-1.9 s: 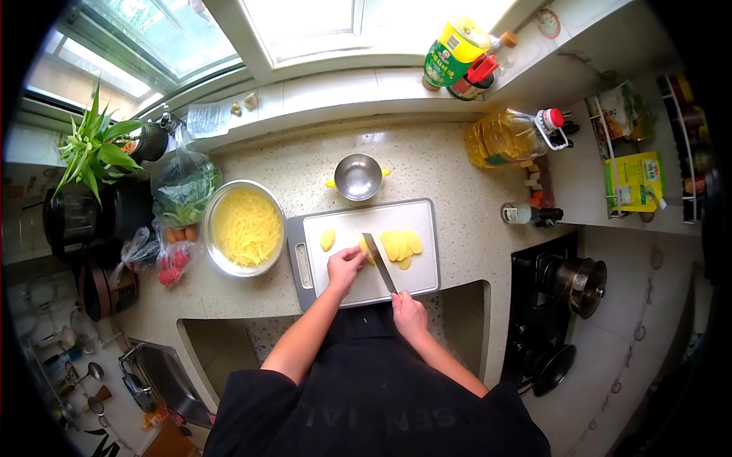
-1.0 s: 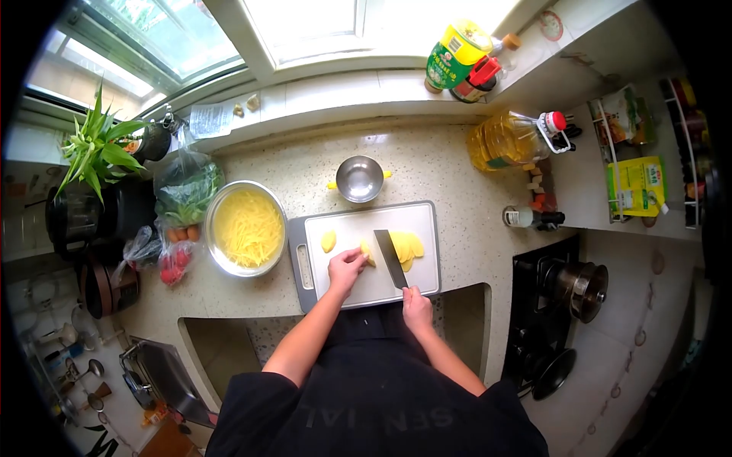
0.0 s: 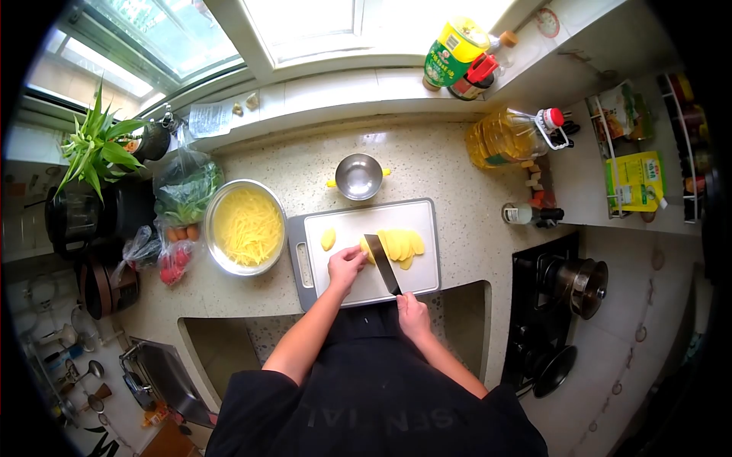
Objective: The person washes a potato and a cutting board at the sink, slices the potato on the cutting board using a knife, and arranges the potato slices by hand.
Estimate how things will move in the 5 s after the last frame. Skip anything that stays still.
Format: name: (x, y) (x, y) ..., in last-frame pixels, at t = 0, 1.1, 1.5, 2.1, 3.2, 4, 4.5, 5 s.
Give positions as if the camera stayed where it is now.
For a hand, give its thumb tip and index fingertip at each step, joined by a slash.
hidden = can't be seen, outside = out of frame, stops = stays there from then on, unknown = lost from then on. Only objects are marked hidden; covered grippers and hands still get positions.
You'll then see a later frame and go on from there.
cleaver with wooden handle: (383, 266) (378, 260) (377, 257) (383, 264) (382, 264) (394, 256) (382, 264) (383, 265)

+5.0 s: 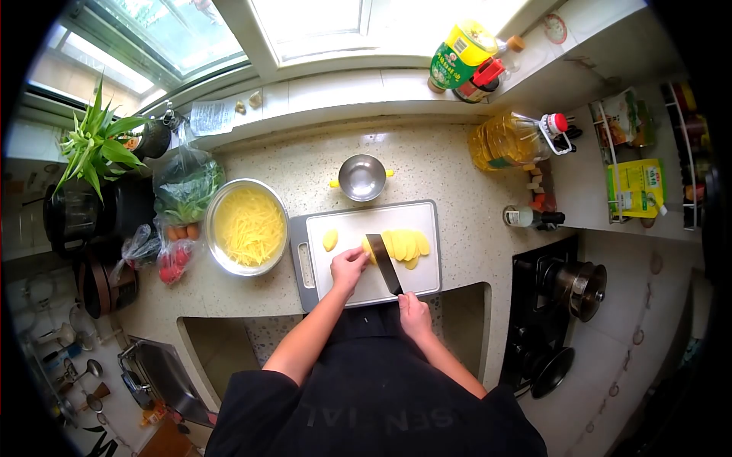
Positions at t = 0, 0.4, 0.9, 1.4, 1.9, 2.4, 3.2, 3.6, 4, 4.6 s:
cleaver with wooden handle: (385, 266) (410, 257) (419, 264) (413, 262) (416, 258) (428, 262) (439, 253) (447, 257) stops
small potato sliver: hidden hidden hidden hidden hidden hidden (364, 242) (371, 240) (331, 230) (325, 227)
left hand: (368, 253)/(364, 249) (368, 254)/(364, 248) (353, 242)/(354, 237) (345, 235)/(387, 244) (364, 249)/(381, 250) (379, 233)/(414, 244) (360, 241)/(365, 235) (371, 245)/(371, 236) (334, 235)/(331, 227) (376, 254)/(380, 250)
right hand: (400, 296)/(405, 302) (424, 289)/(419, 301) (444, 291)/(423, 310) (437, 288)/(415, 308) (441, 285)/(419, 305) (448, 289)/(432, 310) (458, 281)/(438, 297) (462, 285)/(440, 299) stops

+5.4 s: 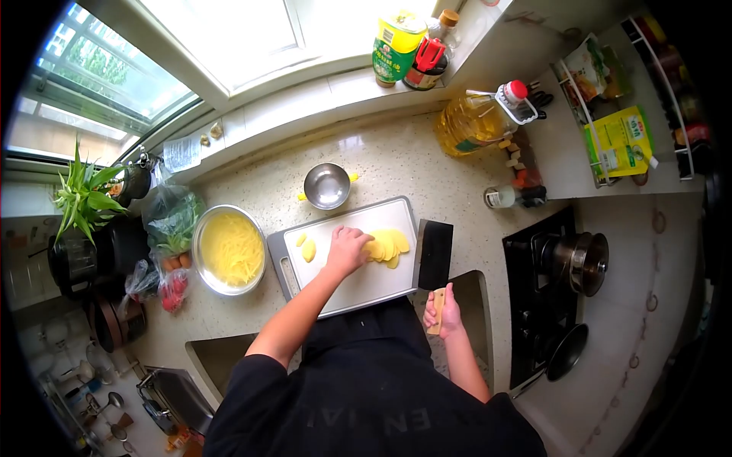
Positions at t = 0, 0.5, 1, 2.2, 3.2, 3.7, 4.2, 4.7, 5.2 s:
cleaver with wooden handle: (422, 253) (419, 253) (408, 256) (360, 274) (357, 274) (354, 272) (347, 266) (341, 260) (349, 263)
pile of potato slices: (388, 244) (369, 246) stops
left hand: (366, 251)/(367, 241) (338, 262)/(333, 250) (343, 266)/(335, 251) (338, 263)/(331, 254) stops

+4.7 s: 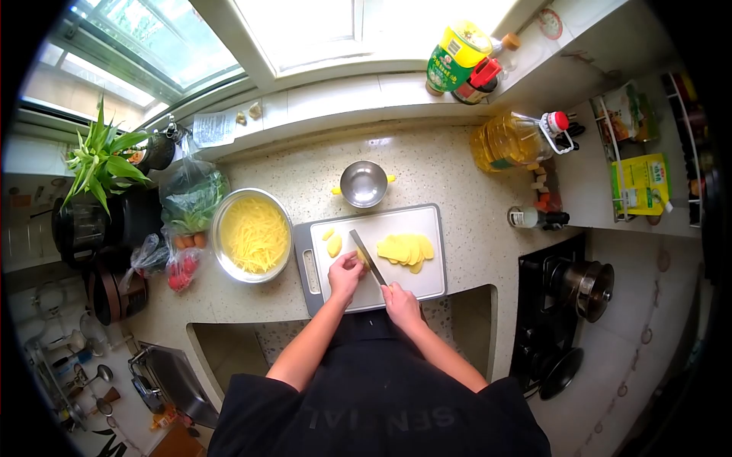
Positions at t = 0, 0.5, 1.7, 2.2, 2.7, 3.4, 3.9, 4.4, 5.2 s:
cleaver with wooden handle: (368, 259) (375, 264) (380, 273) (375, 269) (371, 265) (395, 257) (382, 272) stops
right hand: (383, 287)/(391, 293) (392, 290)/(401, 294) (395, 301)/(403, 305) unknown

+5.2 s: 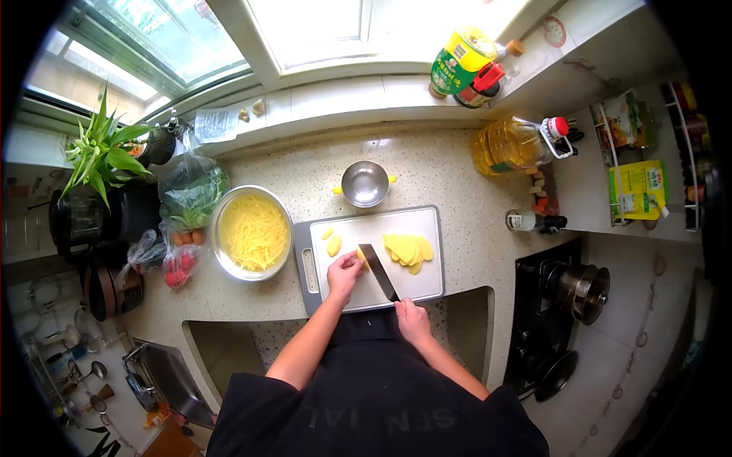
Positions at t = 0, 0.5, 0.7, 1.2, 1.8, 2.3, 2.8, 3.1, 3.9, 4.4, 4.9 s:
cleaver with wooden handle: (380, 273) (380, 273) (379, 273) (378, 273) (377, 269) (375, 268) (370, 263) (370, 264) (399, 262) (410, 259) (409, 259)
peeled potato chunk: (361, 257) (362, 257) (361, 257) (361, 256) (360, 257) (360, 257) (360, 257) (360, 258) (364, 256) (353, 250) (329, 238)
left hand: (362, 261)/(358, 253) (362, 261)/(358, 252) (362, 261)/(358, 252) (362, 261)/(358, 252) (362, 261)/(358, 253) (361, 261)/(358, 254) (361, 261)/(358, 255) (360, 260)/(357, 255) (365, 264)/(358, 251) (352, 259)/(352, 245) (334, 242)/(330, 229)
right hand: (396, 303)/(402, 307) (396, 303)/(402, 308) (396, 303)/(402, 308) (395, 302)/(402, 307) (392, 298)/(399, 305) (390, 297)/(397, 303) (386, 290)/(393, 298) (385, 291)/(393, 296) (409, 297)/(421, 296) (416, 296)/(432, 295) (415, 296)/(429, 295)

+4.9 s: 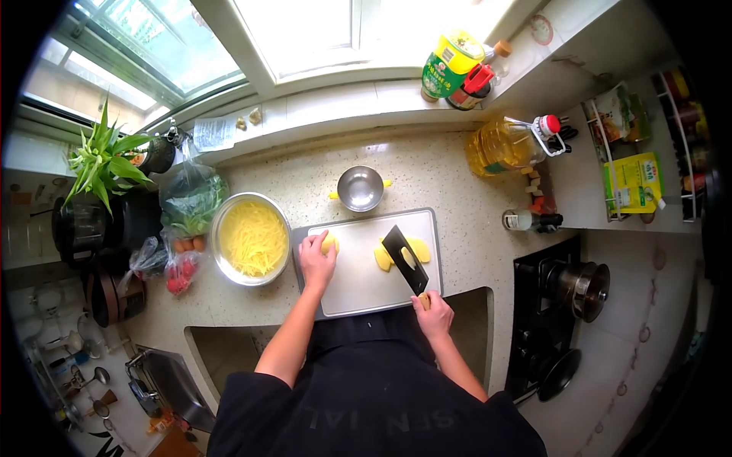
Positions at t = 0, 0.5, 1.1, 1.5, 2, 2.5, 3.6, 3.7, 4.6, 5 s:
cleaver with wooden handle: (406, 262) (396, 264) (413, 260) (431, 260) (453, 260) (459, 241) stops
pile of potato slices: (412, 250) (412, 250) (412, 250) (412, 250) (440, 243) (447, 238) (425, 242) (423, 242) (392, 244) (373, 245)
thin potato slice: (408, 258) (388, 259) (325, 243) stops
left hand: (332, 246)/(327, 233) (385, 268)/(381, 252) (329, 247)/(329, 241) (378, 264)/(371, 248) (387, 265)/(387, 259) (392, 251)/(378, 233) (398, 255)/(383, 247) (397, 255)/(383, 248) (377, 255)/(374, 243) (370, 260)/(366, 237)
right hand: (412, 298)/(427, 296) (401, 301)/(418, 297) (416, 298)/(432, 295) (429, 296)/(444, 296) (447, 294)/(459, 297) (451, 275)/(463, 273) (405, 259)/(416, 251) (403, 259)/(412, 252) (377, 272)/(386, 247) (369, 272)/(374, 247)

